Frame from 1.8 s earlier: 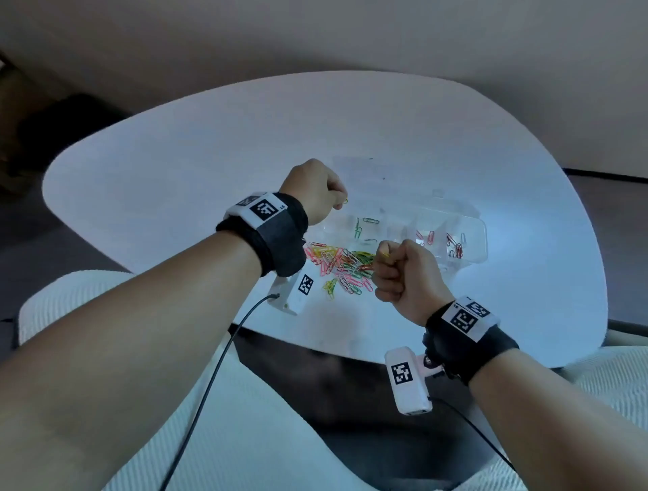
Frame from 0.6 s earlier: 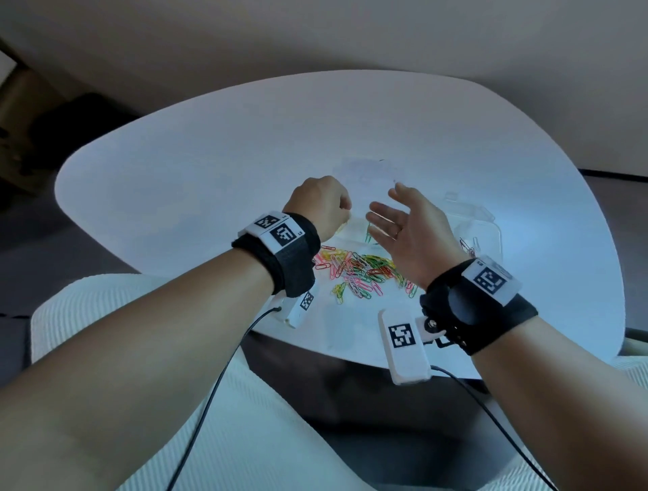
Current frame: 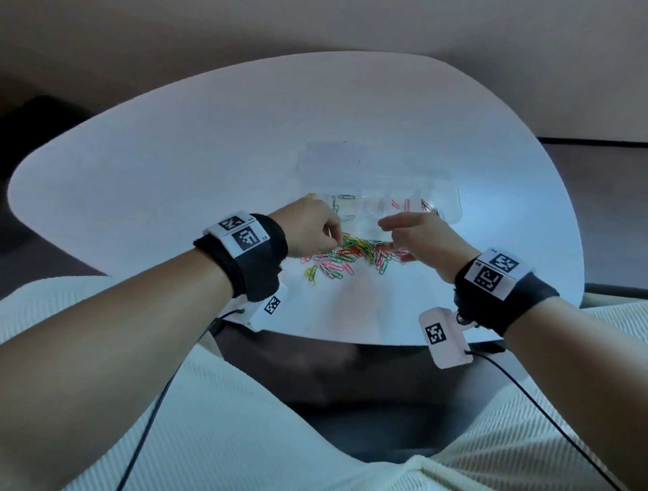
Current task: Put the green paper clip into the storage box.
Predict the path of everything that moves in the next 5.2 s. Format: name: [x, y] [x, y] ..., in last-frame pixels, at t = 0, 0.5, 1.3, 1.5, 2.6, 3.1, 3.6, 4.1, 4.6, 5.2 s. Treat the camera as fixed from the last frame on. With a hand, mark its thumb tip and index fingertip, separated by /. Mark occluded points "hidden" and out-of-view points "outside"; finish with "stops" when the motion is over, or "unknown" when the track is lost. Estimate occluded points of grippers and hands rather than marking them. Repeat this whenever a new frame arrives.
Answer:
left hand: [334, 239]/[340, 244] [338, 268]/[342, 267] [344, 259]/[346, 263] [357, 246]/[358, 243] [348, 252]/[346, 253] [348, 242]/[342, 245] [345, 204]/[340, 216] [348, 174]/[356, 193] [316, 195]/[343, 193] [340, 162]/[342, 190]
right hand: [398, 237]/[377, 225] [394, 273]/[383, 270] [390, 276]/[392, 278] [387, 276]/[386, 276] [405, 264]/[419, 261] [388, 257]/[385, 255] [397, 253]/[396, 256] [412, 220]/[425, 219] [385, 197]/[389, 188] [370, 153]/[371, 177]

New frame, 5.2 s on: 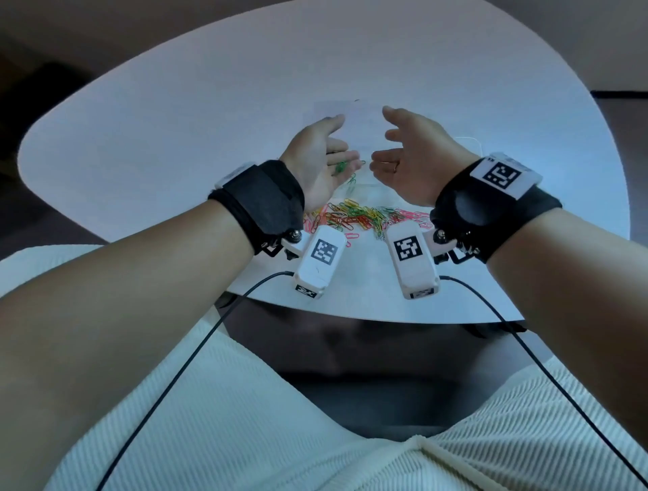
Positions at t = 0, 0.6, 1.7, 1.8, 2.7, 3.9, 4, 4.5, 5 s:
bunch of green paper clips: [341, 167] [357, 172] [357, 172] [357, 172] [357, 172] [357, 172] [357, 172] hidden hidden
left hand: [345, 121]/[349, 154] [363, 213]/[367, 215] [366, 248]/[366, 246] [364, 248]/[360, 247] [372, 243]/[359, 243] [360, 224]/[357, 225] [368, 211]/[363, 215] [403, 161]/[383, 186] [394, 172]/[417, 165]
right hand: [379, 109]/[382, 139] [419, 210]/[416, 217] [395, 250]/[400, 252] [396, 257]/[404, 259] [406, 246]/[418, 263] [421, 228]/[425, 233] [425, 221]/[431, 234] [439, 163]/[461, 169] [446, 153]/[460, 141]

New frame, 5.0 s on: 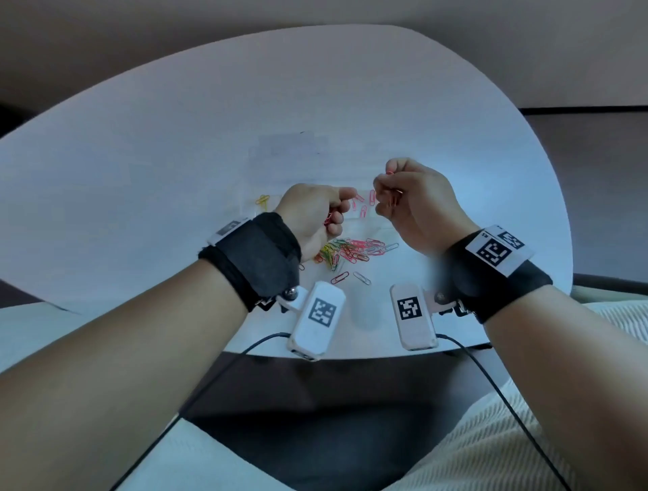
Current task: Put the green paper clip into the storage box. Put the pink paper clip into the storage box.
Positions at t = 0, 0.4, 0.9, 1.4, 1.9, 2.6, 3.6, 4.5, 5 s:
bunch of pink paper clips: [329, 217] [351, 194] hidden hidden hidden hidden hidden hidden hidden
left hand: [333, 208]/[354, 200] [359, 161]/[365, 174] [370, 200]/[379, 200] [312, 309]/[319, 306] [295, 292]/[297, 287] [294, 286]/[290, 289] [294, 267]/[300, 267] [299, 277]/[296, 275] [305, 248]/[289, 261]
right hand: [381, 187]/[391, 177] [393, 146]/[384, 172] [417, 189]/[397, 185] [361, 278]/[363, 274] [348, 283]/[344, 284] [339, 299]/[353, 297] [365, 251]/[359, 256] [350, 272]/[353, 269] [354, 276]/[363, 273]

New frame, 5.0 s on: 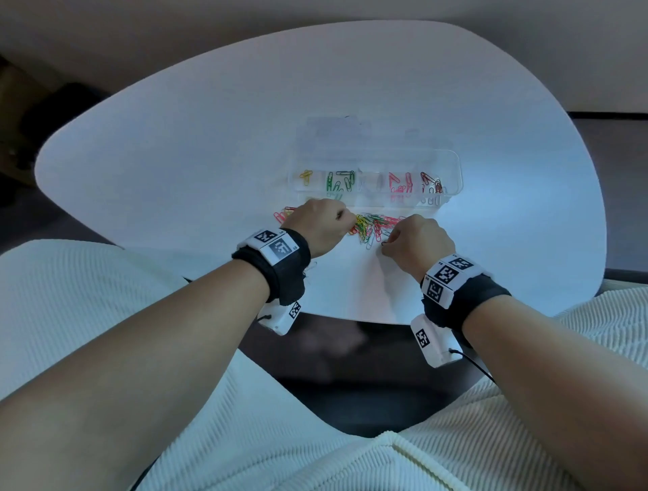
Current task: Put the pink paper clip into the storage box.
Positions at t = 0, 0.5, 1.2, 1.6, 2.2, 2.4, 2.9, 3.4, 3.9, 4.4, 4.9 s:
left hand: [344, 214]/[330, 223] [348, 210]/[354, 213] [430, 152]/[429, 165] [448, 132]/[432, 150] [379, 207]/[390, 207] [323, 227]/[329, 227] [313, 267]/[311, 267] [341, 260]/[340, 266] [359, 254]/[361, 254] [356, 254]/[352, 254] [362, 224]/[357, 234]
right hand: [385, 249]/[393, 248] [383, 244]/[395, 253] [465, 155]/[470, 159] [471, 116]/[457, 136] [436, 190]/[423, 199] [427, 225]/[420, 220] [416, 234]/[419, 221] [423, 235]/[419, 236] [390, 252]/[397, 253] [394, 265]/[401, 263] [384, 258]/[405, 259]

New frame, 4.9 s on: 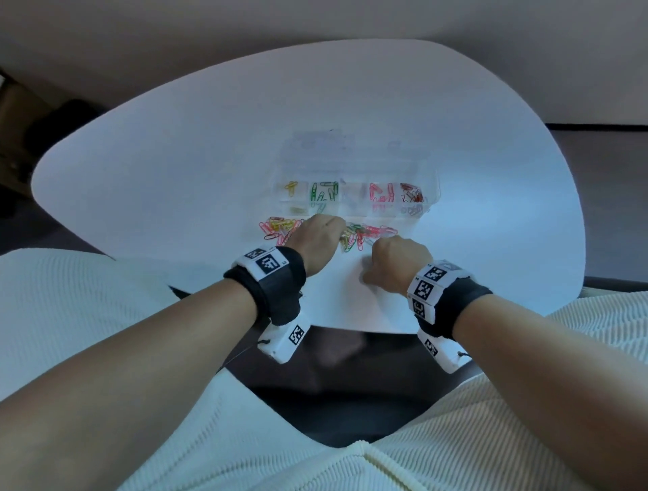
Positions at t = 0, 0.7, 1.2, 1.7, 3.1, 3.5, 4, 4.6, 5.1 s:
left hand: [339, 232]/[335, 242] [332, 172]/[346, 183] [325, 179]/[337, 180] [348, 151]/[345, 156] [362, 254]/[364, 258] [362, 264]/[360, 260] [334, 196]/[318, 218] [284, 227]/[287, 220] [283, 227]/[279, 224]
right hand: [365, 266]/[385, 267] [383, 215]/[389, 210] [354, 129]/[363, 161] [393, 162]/[387, 170] [385, 253]/[392, 254] [401, 223]/[403, 237] [360, 211]/[387, 226] [290, 246]/[293, 245] [327, 240]/[333, 246]

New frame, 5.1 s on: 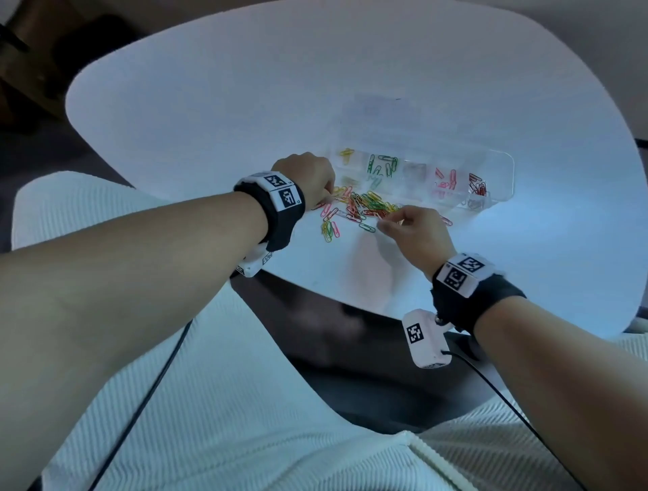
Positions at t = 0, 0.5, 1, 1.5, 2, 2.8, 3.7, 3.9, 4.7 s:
bunch of white paper clips: hidden [416, 218] [422, 225] [448, 161] hidden hidden hidden hidden hidden
left hand: [333, 197]/[327, 193] [340, 197]/[329, 195] [357, 184]/[350, 170] [391, 133]/[379, 123] [445, 123]/[439, 143] [355, 197]/[360, 200] [367, 200]/[368, 201] [366, 191]/[376, 186] [340, 199]/[341, 196]
right hand: [380, 219]/[384, 228] [414, 218]/[427, 223] [421, 223]/[418, 211] [439, 139]/[441, 137] [464, 117]/[458, 133] [413, 199]/[411, 197] [442, 196]/[433, 196] [431, 195]/[412, 203] [418, 206]/[422, 211]

